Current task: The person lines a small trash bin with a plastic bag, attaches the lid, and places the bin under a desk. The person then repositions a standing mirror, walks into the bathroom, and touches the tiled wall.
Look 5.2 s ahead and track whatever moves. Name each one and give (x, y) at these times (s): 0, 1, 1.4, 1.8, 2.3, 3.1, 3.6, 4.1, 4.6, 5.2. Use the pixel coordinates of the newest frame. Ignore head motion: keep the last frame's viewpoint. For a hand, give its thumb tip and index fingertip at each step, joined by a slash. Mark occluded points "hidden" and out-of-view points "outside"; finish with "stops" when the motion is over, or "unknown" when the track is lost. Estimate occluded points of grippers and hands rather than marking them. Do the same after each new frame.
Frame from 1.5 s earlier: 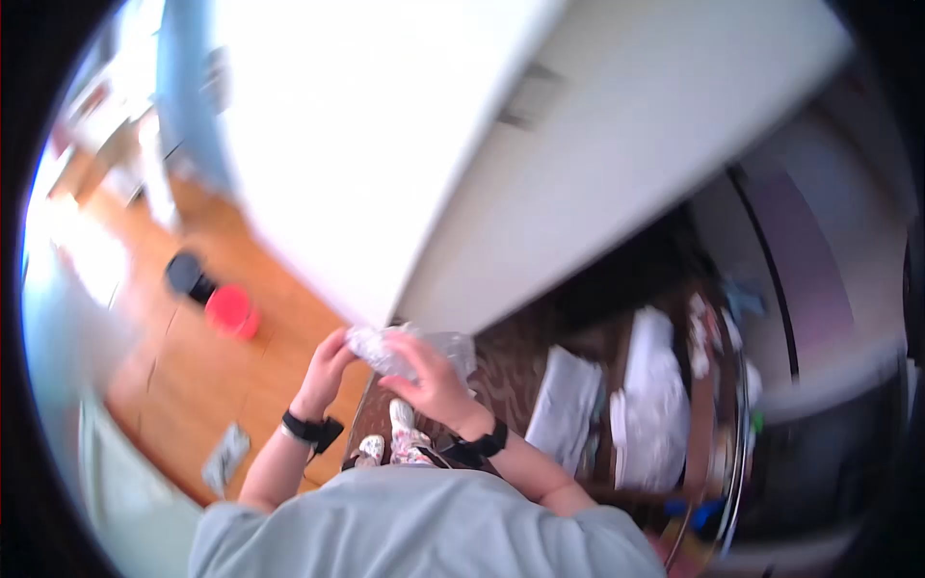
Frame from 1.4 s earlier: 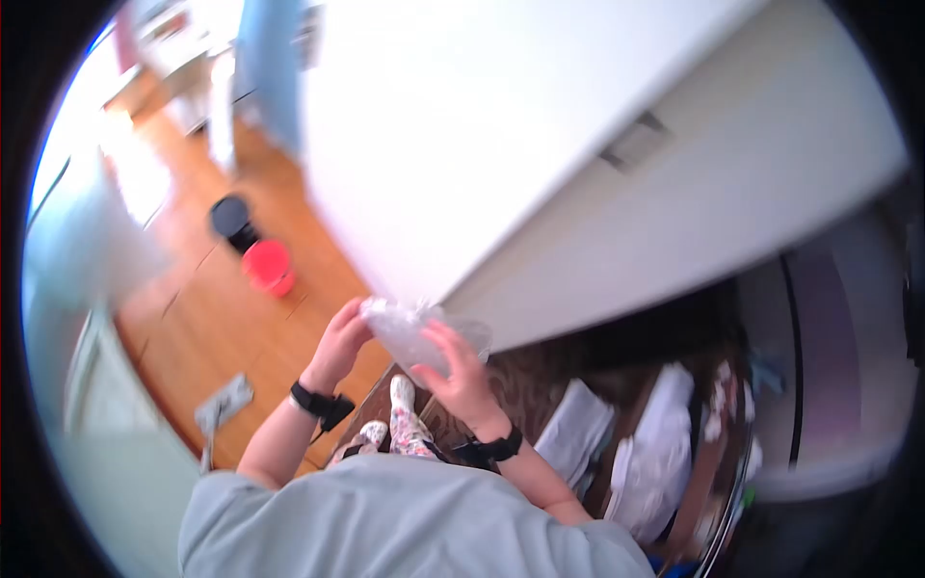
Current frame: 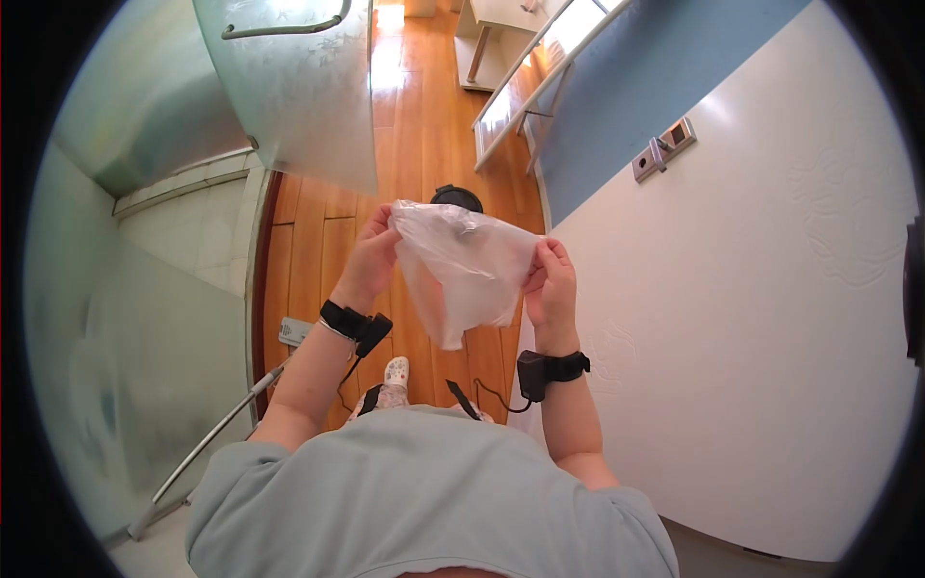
clear plastic bag: (462, 264) (531, 181) (550, 193) (504, 207) (458, 246) (481, 255) (486, 246) (488, 238) (471, 237) (488, 219)
left hand: (401, 224)/(406, 209) (507, 144)/(487, 90) (501, 159)/(506, 155) (466, 129)/(467, 131) (507, 186)/(498, 184) (491, 186)/(496, 179) (466, 177)/(465, 167) (488, 201)/(477, 195) (437, 177)/(434, 176) (426, 224)/(417, 217)
right hand: (540, 243)/(535, 242) (607, 139)/(599, 129) (646, 164)/(640, 150) (601, 207)/(609, 199) (522, 206)/(509, 194) (506, 210)/(508, 212) (524, 189)/(524, 196) (505, 189)/(518, 194) (510, 216)/(518, 208) (560, 197)/(545, 192)

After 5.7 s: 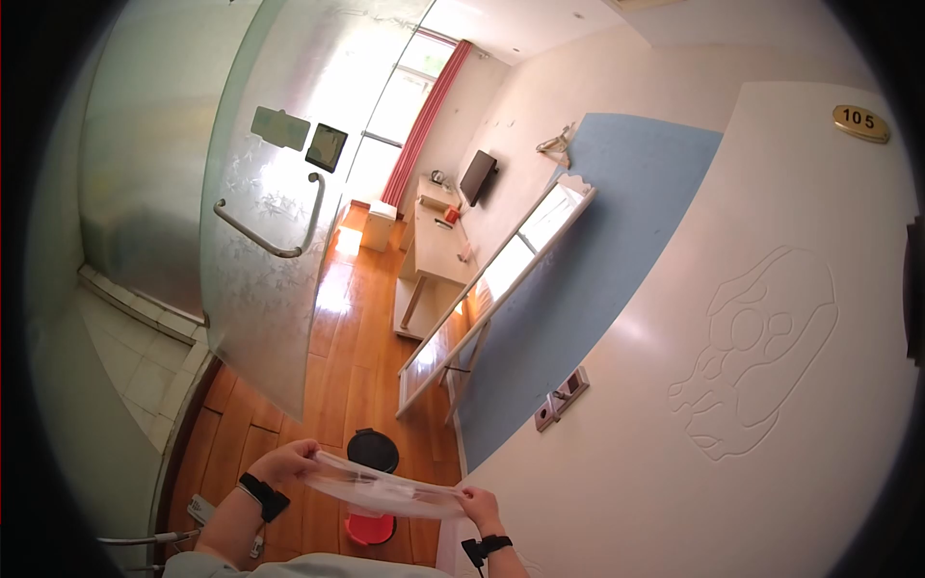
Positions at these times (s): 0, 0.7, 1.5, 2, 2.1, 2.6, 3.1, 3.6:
clear plastic bag: (386, 491) (325, 501) (322, 486) (343, 505) (338, 504) (338, 515) (348, 514) (332, 509)
left hand: (319, 465)/(317, 460) (269, 451)/(296, 461) (305, 435)/(339, 459) (287, 443)/(295, 465) (288, 446)/(281, 463) (285, 481)/(266, 475) (295, 491)/(282, 495) (267, 479)/(271, 493)
right hand: (455, 490)/(458, 495) (425, 514)/(422, 517) (346, 514)/(344, 502) (395, 497)/(394, 498) (386, 512)/(392, 502) (405, 515)/(420, 517) (413, 494)/(395, 494) (390, 531)/(400, 517)

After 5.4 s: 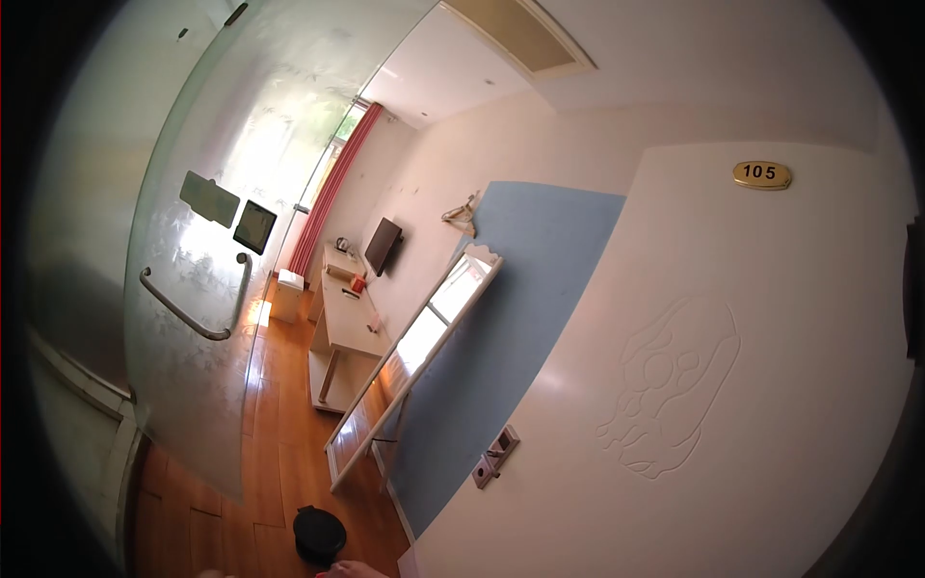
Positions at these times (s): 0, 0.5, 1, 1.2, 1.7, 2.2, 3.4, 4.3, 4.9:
clear plastic bag: hidden (304, 488) (326, 568) outside (371, 555) (382, 560) (357, 577) outside outside
left hand: outside (251, 523)/(248, 513) unknown
right hand: (334, 564)/(327, 559) (343, 542)/(337, 526) unknown

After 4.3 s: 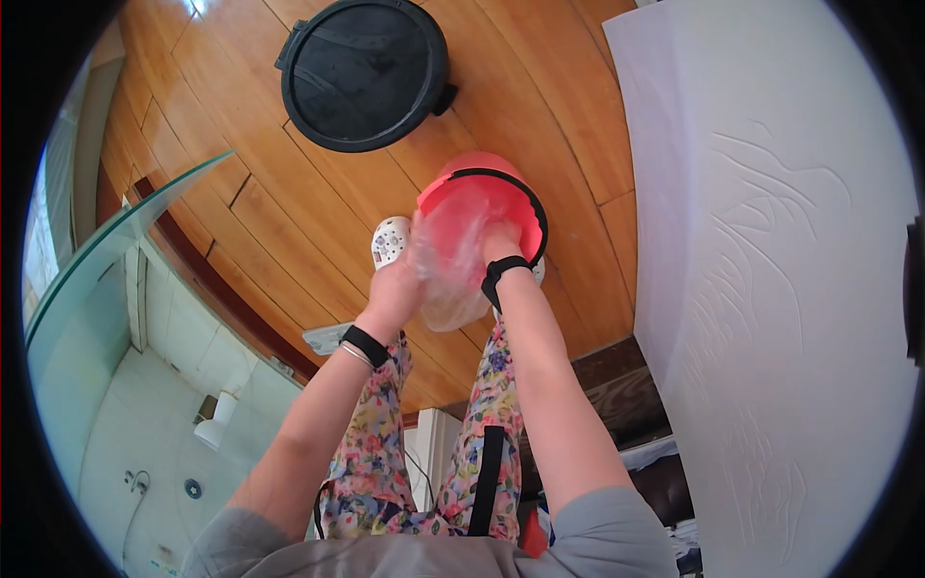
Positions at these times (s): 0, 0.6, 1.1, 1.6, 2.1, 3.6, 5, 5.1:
clear plastic bag: (454, 257) (486, 245) (494, 247) (487, 237) (505, 248) (491, 215) (497, 226) (496, 226)
left hand: (418, 272)/(426, 243) (457, 265)/(456, 267) (459, 265)/(458, 268) (463, 253)/(466, 250) (495, 233)/(495, 227) (445, 184)/(432, 179) (421, 252)/(439, 238) (425, 256)/(439, 243)
right hand: (483, 237)/(485, 235) (496, 259)/(519, 227) (526, 240)/(534, 206) (499, 207)/(495, 208) (520, 210)/(524, 200) (528, 217)/(541, 186) (536, 263)/(528, 277) (533, 265)/(529, 277)

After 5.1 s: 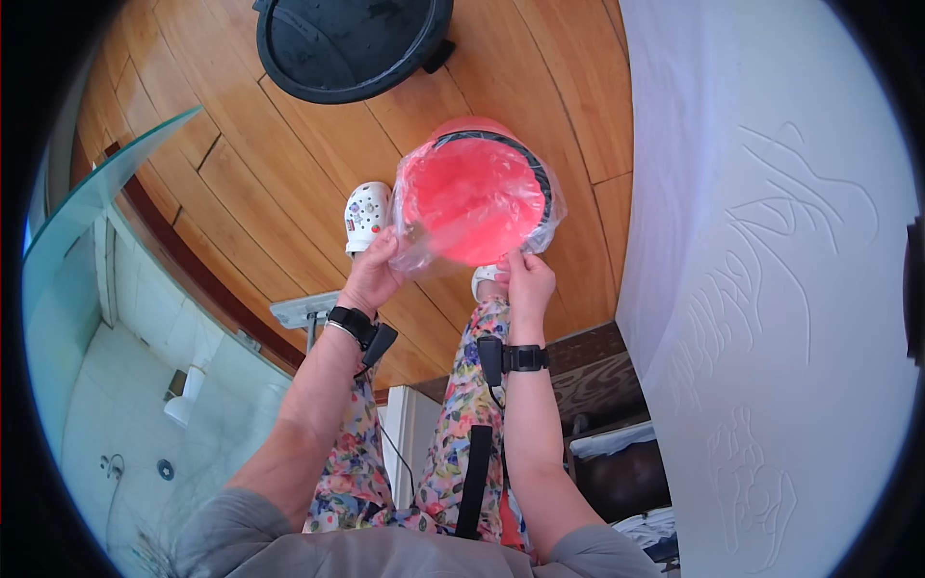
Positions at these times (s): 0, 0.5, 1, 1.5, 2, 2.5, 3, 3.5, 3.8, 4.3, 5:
clear plastic bag: (471, 202) (468, 206) (467, 199) (473, 205) (486, 160) (488, 153) (512, 143) (493, 144) (492, 156) (492, 155) (486, 150)
small red trash bin: (474, 194) (474, 194) (474, 194) (473, 198) (486, 157) (486, 150) (498, 146) (493, 146) (491, 152) (487, 151) (482, 147)
left hand: (391, 236)/(407, 220) (382, 219)/(402, 211) (360, 176)/(365, 178) (411, 221)/(403, 188) (460, 239)/(446, 197) (449, 218)/(453, 194) (439, 211)/(448, 199) (448, 219)/(453, 211) (462, 210)/(469, 206) (475, 191)/(487, 188) (472, 211)/(475, 193)
right hand: (511, 246)/(505, 259) (531, 263)/(523, 263) (551, 236)/(544, 233) (560, 212)/(551, 197) (537, 182)/(569, 155) (533, 208)/(527, 201) (466, 115)/(474, 108) (475, 190)/(481, 185) (541, 216)/(570, 187) (502, 216)/(546, 205) (489, 191)/(504, 181)

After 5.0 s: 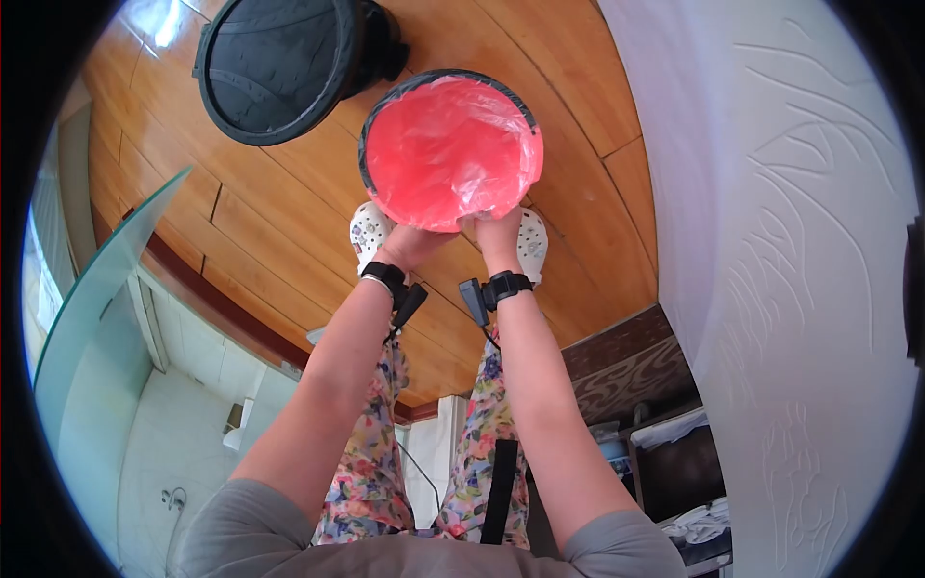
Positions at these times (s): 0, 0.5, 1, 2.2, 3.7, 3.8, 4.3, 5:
clear plastic bag: (454, 153) (449, 157) (382, 296) hidden hidden hidden hidden hidden
small red trash bin: (452, 150) (448, 152) (447, 215) hidden hidden hidden hidden hidden
left hand: (453, 221)/(456, 200) (380, 185)/(381, 164) (360, 365)/(375, 319) outside unknown
right hand: (465, 195)/(482, 181) (481, 202)/(487, 182) (533, 413)/(531, 377) unknown

